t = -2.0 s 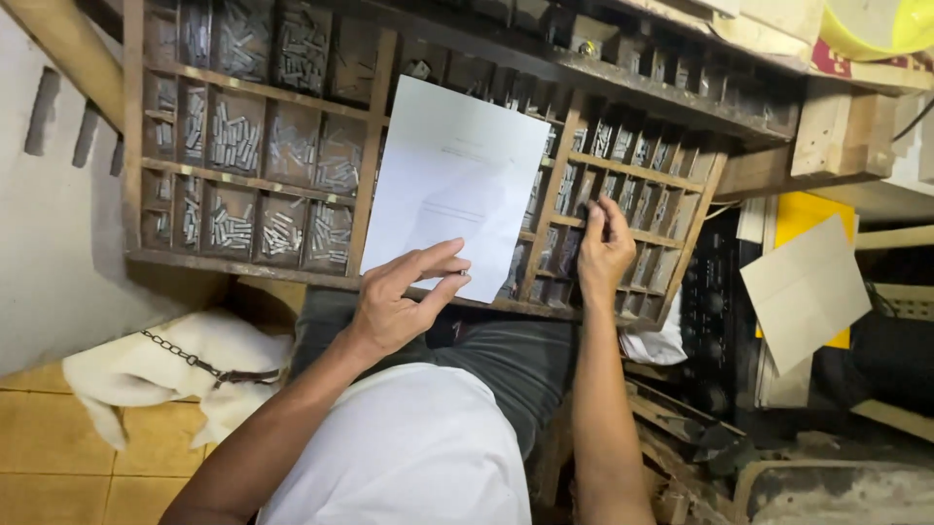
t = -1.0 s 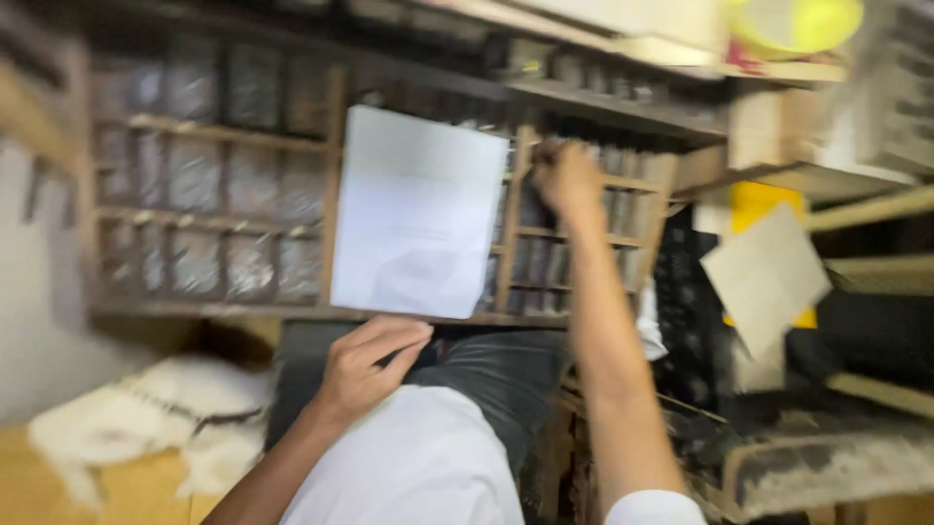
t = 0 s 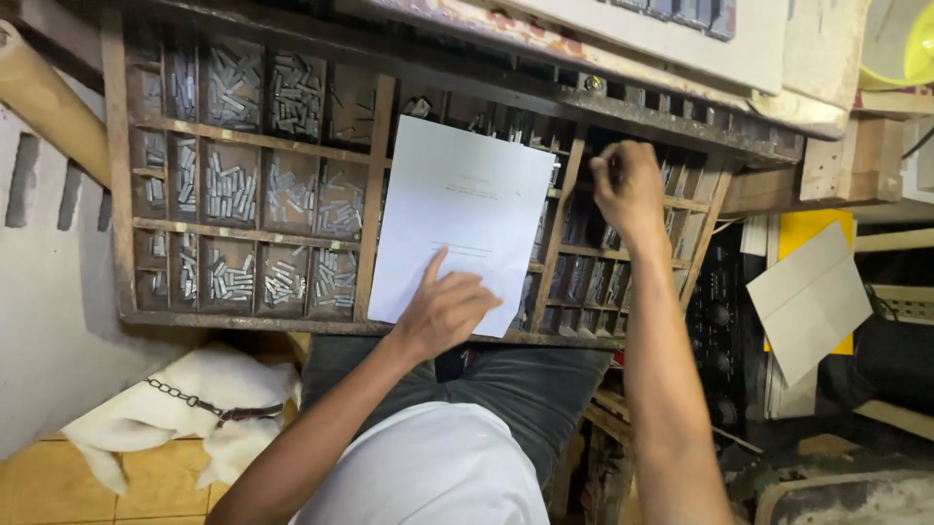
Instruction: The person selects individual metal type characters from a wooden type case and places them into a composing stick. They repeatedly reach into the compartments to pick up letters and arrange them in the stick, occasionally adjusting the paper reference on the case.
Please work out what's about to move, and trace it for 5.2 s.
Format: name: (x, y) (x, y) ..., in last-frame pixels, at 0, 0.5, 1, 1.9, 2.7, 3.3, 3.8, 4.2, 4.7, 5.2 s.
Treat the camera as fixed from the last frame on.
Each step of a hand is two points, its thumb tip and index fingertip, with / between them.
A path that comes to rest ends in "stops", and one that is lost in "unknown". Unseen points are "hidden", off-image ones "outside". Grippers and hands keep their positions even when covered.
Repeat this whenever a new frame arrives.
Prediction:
white printed paper sheet: (460, 226) (448, 205) (452, 215) stops
small bunch of metal type: (459, 347) (464, 340) (468, 333) (511, 370) (505, 380) (501, 367) (510, 372) (534, 380) (523, 388) (481, 366)
left hand: (488, 304)/(494, 308) (479, 291)/(492, 289) (459, 339)/(473, 331) (506, 373)/(522, 357) (488, 385)/(505, 380) (500, 371)/(508, 340) (505, 373)/(518, 366) (525, 384)/(540, 379) (523, 399)/(541, 375) (479, 371)/(485, 366)
right hand: (593, 171)/(596, 172) (542, 304)/(542, 291) (508, 334)/(508, 324) (547, 366)/(546, 356) (575, 331)/(564, 320) (604, 288)/(607, 286) (572, 346)/(574, 332) (576, 368)/(571, 356) (529, 375)/(519, 358) (658, 180)/(666, 168)

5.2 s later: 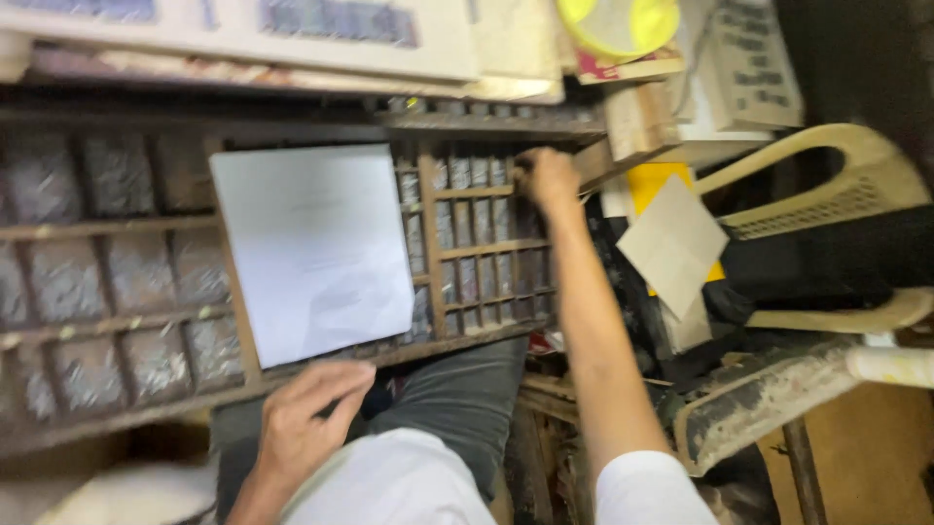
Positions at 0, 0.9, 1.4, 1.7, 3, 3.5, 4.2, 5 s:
small bunch of metal type: (368, 376) (369, 359) (390, 354) (422, 349) (369, 378) (349, 369) (373, 333) (408, 355)
left hand: (368, 382)/(371, 376) (369, 362)/(370, 358) (388, 356)/(392, 336) (407, 363)/(422, 349) (369, 388)/(370, 375) (350, 376)/(352, 365) (375, 339)/(381, 325) (405, 367)/(411, 341)
right hand: (514, 171)/(518, 160) (450, 308)/(447, 293) (445, 333)/(444, 324) (430, 347)/(428, 347) (443, 168)/(443, 148) (448, 175)/(450, 165) (428, 297)/(435, 281) (414, 356)/(406, 330)

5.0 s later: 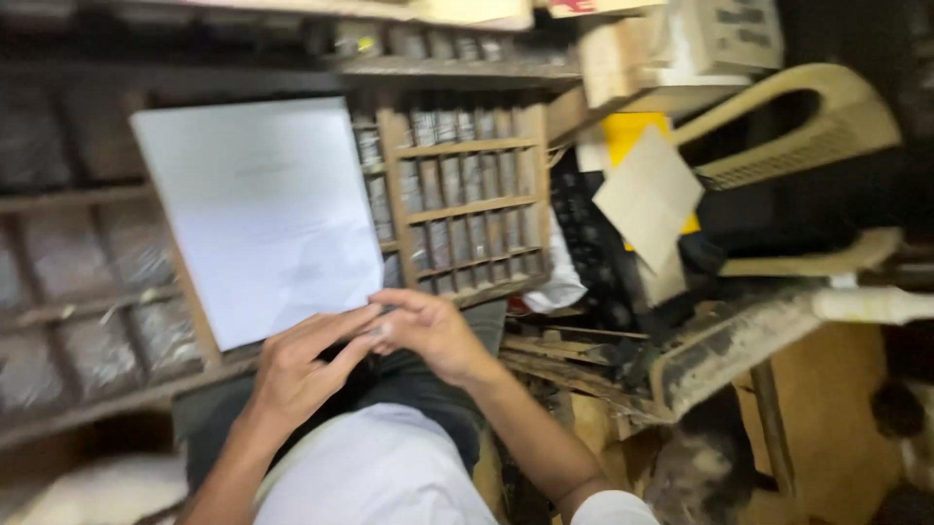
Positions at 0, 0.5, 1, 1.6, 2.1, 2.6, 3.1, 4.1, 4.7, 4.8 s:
small bunch of metal type: (375, 327) (366, 323) (378, 327) (384, 324) (369, 333) (409, 307) (422, 327) (378, 316) (388, 256) (431, 82)
left hand: (371, 339)/(375, 311) (357, 336)/(348, 315) (359, 341)/(347, 311) (369, 338)/(363, 314) (376, 343)/(373, 324) (412, 317)/(420, 301) (411, 337)/(412, 313) (361, 352)/(375, 321) (350, 348)/(331, 284) (241, 262)/(233, 217)
right hand: (382, 327)/(372, 300) (533, 197)/(534, 187) (530, 177)/(532, 176) (542, 177)/(541, 177) (545, 197)/(545, 188) (523, 272)/(517, 267) (430, 326)/(422, 329) (369, 345)/(371, 347) (373, 308)/(366, 313) (423, 115)/(420, 132)

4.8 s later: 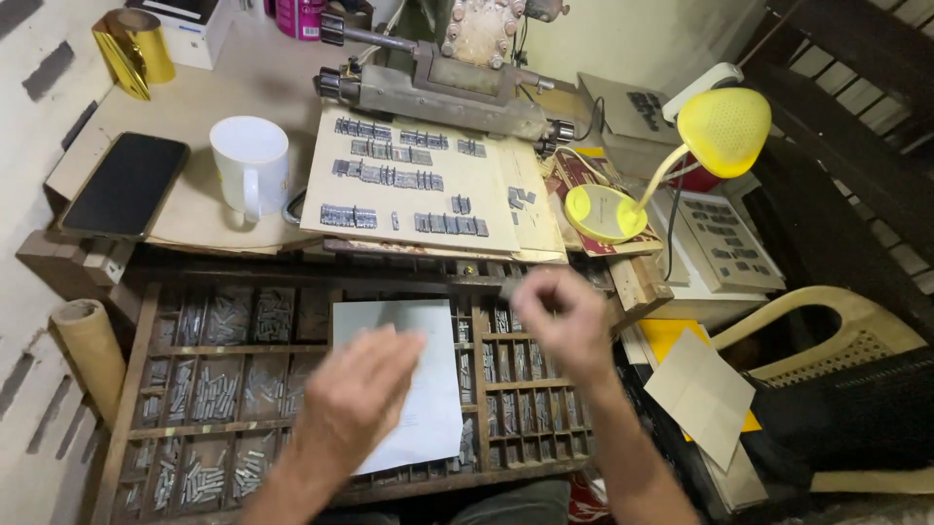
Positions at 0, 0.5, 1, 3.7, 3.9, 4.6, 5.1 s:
small bunch of metal type: (511, 290) (486, 200) (471, 205) hidden (510, 200) hidden hidden
left hand: (415, 367)/(426, 337) (420, 196)/(428, 215) (432, 206)/(431, 220) outside outside (220, 343)/(223, 339) (380, 416)/(379, 404)
right hand: (516, 299)/(514, 307) (486, 208)/(489, 204) (477, 198)/(467, 197) (488, 461)/(482, 456) (482, 468)/(478, 463) (467, 485)/(461, 482) (453, 461)/(446, 454)

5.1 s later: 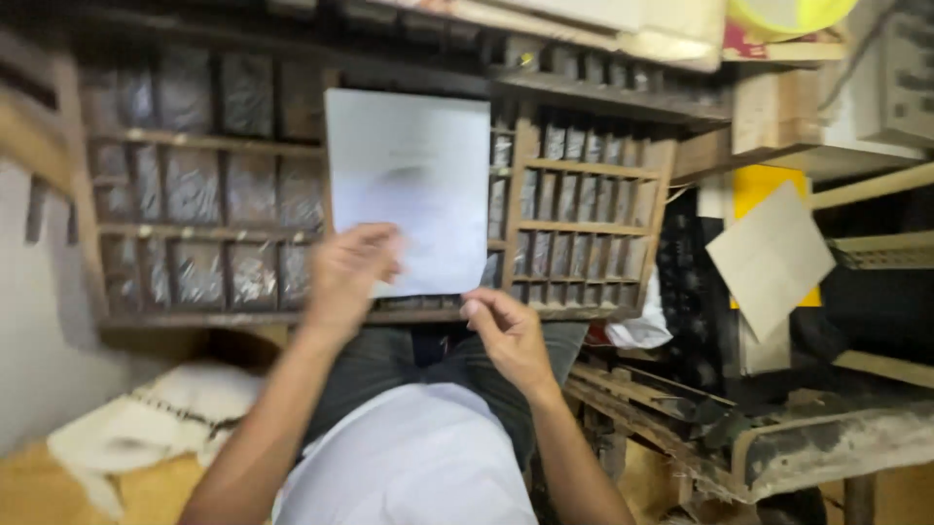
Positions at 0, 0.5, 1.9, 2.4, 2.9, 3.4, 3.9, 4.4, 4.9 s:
small bunch of metal type: (394, 251) (479, 302) (421, 291) (413, 284) (435, 269) (463, 287) (496, 305) (502, 318) (495, 322)
left hand: (392, 243)/(392, 228) (468, 296)/(475, 292) (415, 307)/(414, 286) (414, 297)/(403, 271) (435, 277)/(430, 239) (457, 295)/(470, 286) (482, 308)/(495, 290) (493, 323)/(503, 306) (488, 323)/(495, 301)
right hand: (473, 303)/(466, 294) (483, 313)/(489, 296) (624, 152)/(627, 142) (635, 152)/(641, 139) (642, 142)/(644, 140) (525, 264)/(529, 254) (506, 306)/(509, 293) (511, 313)/(502, 303) (503, 323)/(486, 316)

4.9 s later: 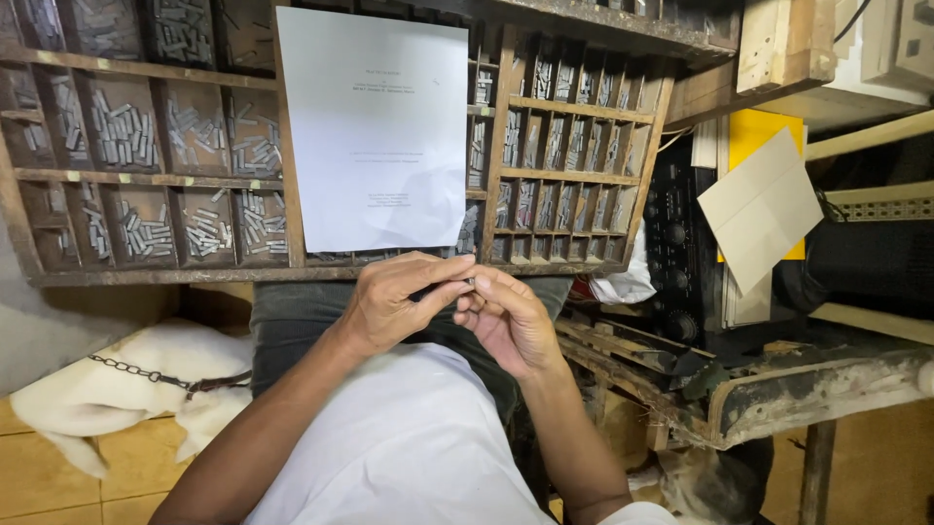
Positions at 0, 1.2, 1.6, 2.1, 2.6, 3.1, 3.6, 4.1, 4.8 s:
small bunch of metal type: (471, 281) (467, 268) (591, 118) outside outside outside outside outside outside
left hand: (463, 282)/(470, 258) (443, 287)/(468, 260) (415, 224)/(402, 173) outside outside outside outside outside outside
right hand: (481, 282)/(463, 274) (466, 280)/(458, 269) (596, 125)/(586, 115) outside outside outside outside outside outside

